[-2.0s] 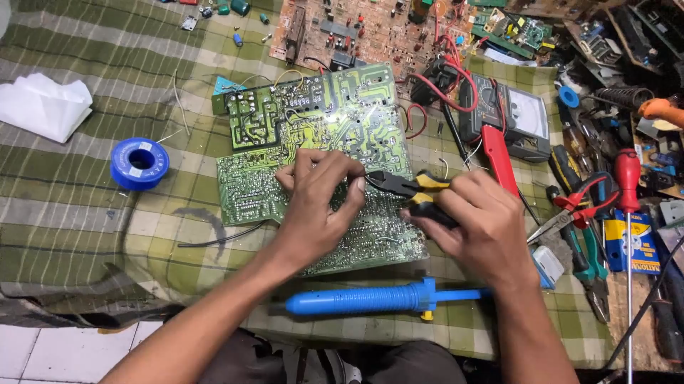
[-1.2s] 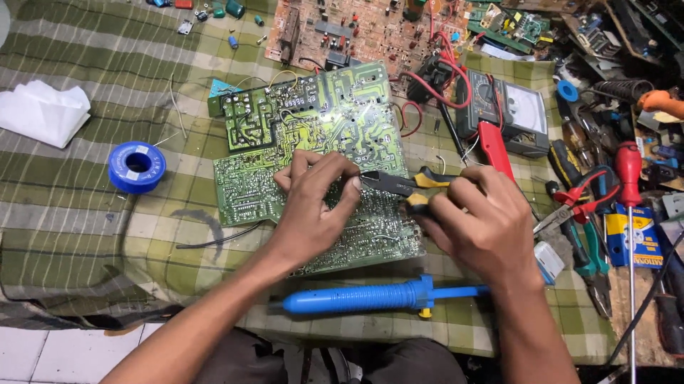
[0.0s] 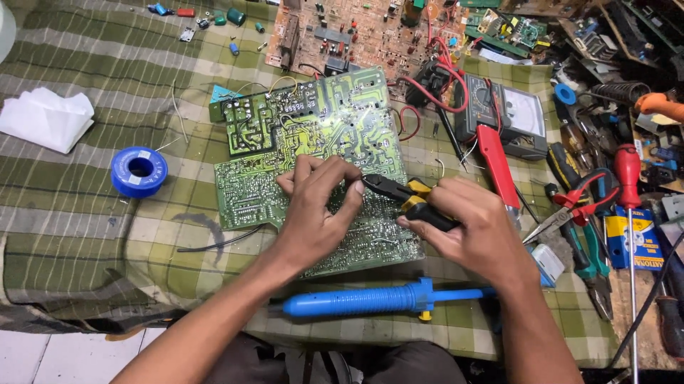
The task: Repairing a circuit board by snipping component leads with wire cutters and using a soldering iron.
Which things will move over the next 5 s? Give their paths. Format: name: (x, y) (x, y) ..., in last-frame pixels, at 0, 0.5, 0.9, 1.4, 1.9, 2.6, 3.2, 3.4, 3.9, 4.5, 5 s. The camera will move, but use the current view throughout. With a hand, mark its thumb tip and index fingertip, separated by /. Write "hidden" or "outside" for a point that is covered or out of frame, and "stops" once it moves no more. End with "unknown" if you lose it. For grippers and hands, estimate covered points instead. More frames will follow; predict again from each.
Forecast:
left hand: (358, 187)/(362, 187) (356, 185)/(360, 187) (367, 189)/(368, 187) (365, 184)/(365, 179) (363, 183)/(361, 181) (364, 184)/(363, 182) (365, 188)/(366, 186) (367, 191)/(366, 185) (359, 189)/(366, 186) (364, 192)/(370, 188) (371, 192)/(372, 191)
right hand: (405, 219)/(432, 219) (436, 198)/(447, 214) (418, 220)/(448, 222) (412, 217)/(446, 221) (407, 218)/(440, 219) (409, 218)/(444, 222) (418, 210)/(449, 218) (413, 214)/(440, 218) (411, 212)/(441, 219) (435, 202)/(451, 225) (420, 226)/(443, 221)

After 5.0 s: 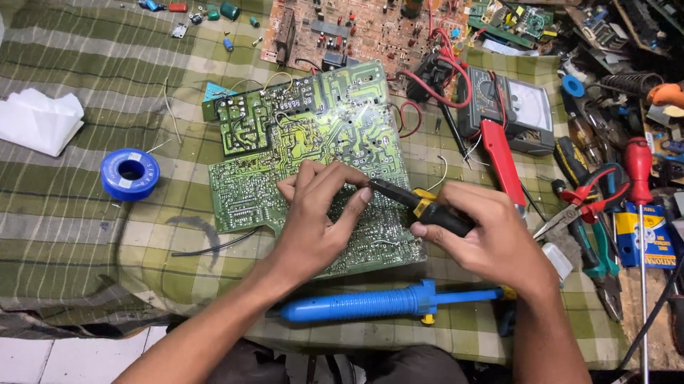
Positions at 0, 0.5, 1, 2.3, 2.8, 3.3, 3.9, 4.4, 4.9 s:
left hand: (368, 193)/(369, 192) (362, 190)/(355, 186) (360, 191)/(355, 184) (362, 194)/(358, 186) (363, 196)/(359, 187) (364, 194)/(362, 187) (363, 193)/(357, 180) stops

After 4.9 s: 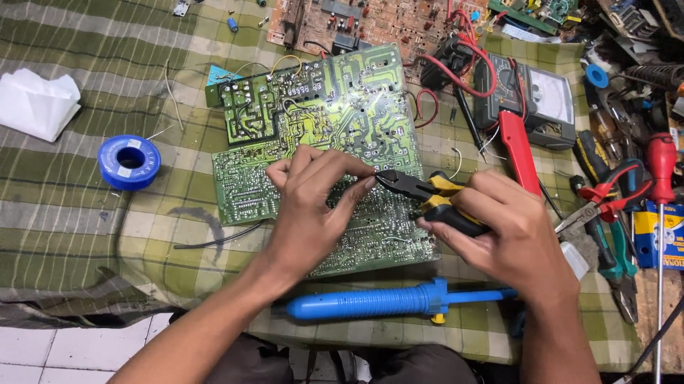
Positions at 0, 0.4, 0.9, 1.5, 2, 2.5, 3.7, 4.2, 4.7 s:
black and yellow wire cutters: (435, 194) (441, 199) (441, 196) (441, 196) (440, 198) (438, 200) (440, 201) (480, 179) (441, 193)
right hand: (424, 222)/(463, 218) (434, 227)/(475, 224) (433, 226)/(467, 219) (431, 224)/(473, 221) (429, 227)/(472, 223) (427, 229)/(479, 230) (433, 233)/(481, 232) (458, 209)/(505, 215) (433, 222)/(465, 213)

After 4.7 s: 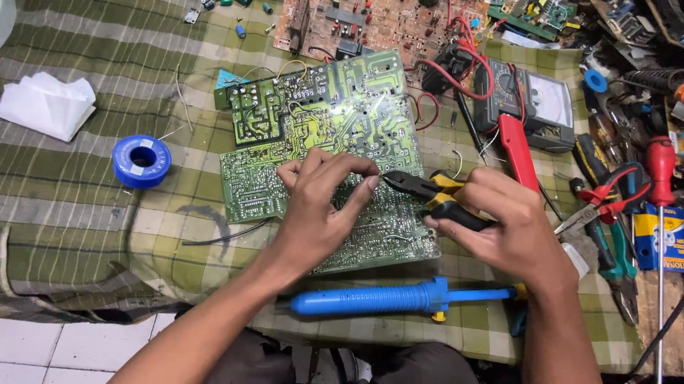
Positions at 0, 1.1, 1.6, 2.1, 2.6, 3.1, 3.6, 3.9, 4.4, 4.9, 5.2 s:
black and yellow wire cutters: (440, 192) (437, 193) (441, 193) (439, 199) (456, 188) (441, 193) (440, 193) (439, 193) (437, 194) stops
right hand: (433, 221)/(464, 212) (432, 222)/(464, 212) (432, 222)/(467, 215) (434, 226)/(477, 224) (454, 221)/(476, 207) (437, 220)/(463, 211) (436, 221)/(464, 215) (434, 220)/(466, 217) (435, 220)/(467, 220) (434, 223)/(474, 225) (428, 224)/(464, 223)

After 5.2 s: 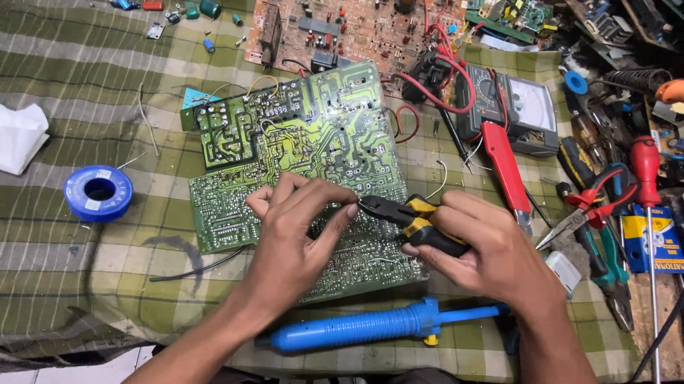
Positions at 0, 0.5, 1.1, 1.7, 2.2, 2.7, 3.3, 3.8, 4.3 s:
black and yellow wire cutters: (416, 219) (422, 213) (425, 214) (418, 213) (416, 200) (506, 168) (447, 204) stops
left hand: (355, 216)/(354, 204) (360, 211)/(358, 197) (357, 212)/(355, 203) (358, 208)/(356, 202) (351, 194)/(354, 186) (363, 211)/(361, 204) (376, 237)/(376, 223) (370, 229)/(373, 235) (359, 229)/(373, 239)
right hand: (412, 247)/(450, 243) (423, 226)/(465, 244) (425, 237)/(466, 246) (416, 248)/(457, 245) (408, 237)/(447, 236) (488, 201)/(503, 193) (397, 242)/(409, 210) (392, 234)/(392, 226) (395, 230)/(397, 235)

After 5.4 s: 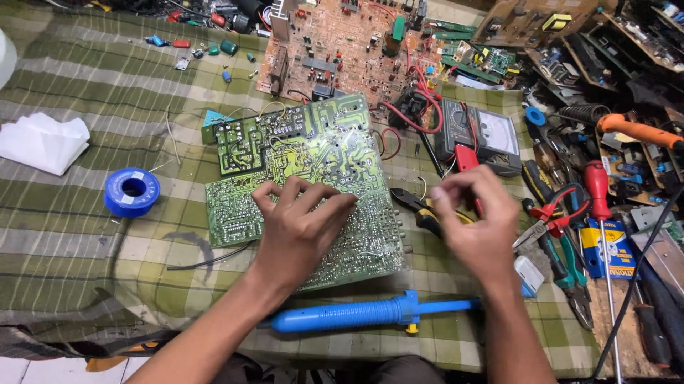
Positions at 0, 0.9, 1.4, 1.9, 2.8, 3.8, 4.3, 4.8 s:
orange-handled soldering iron: (635, 129) (635, 129) (666, 124) outside (479, 292) (487, 289) stops
left hand: (346, 201)/(351, 203) (356, 197)/(356, 185) (355, 197)/(359, 184) (351, 199)/(355, 187) stops
right hand: (434, 188)/(439, 190) (635, 146)/(653, 135) outside/(680, 116) (682, 291)/outside (468, 286)/(480, 287) (479, 281)/(489, 284) stops

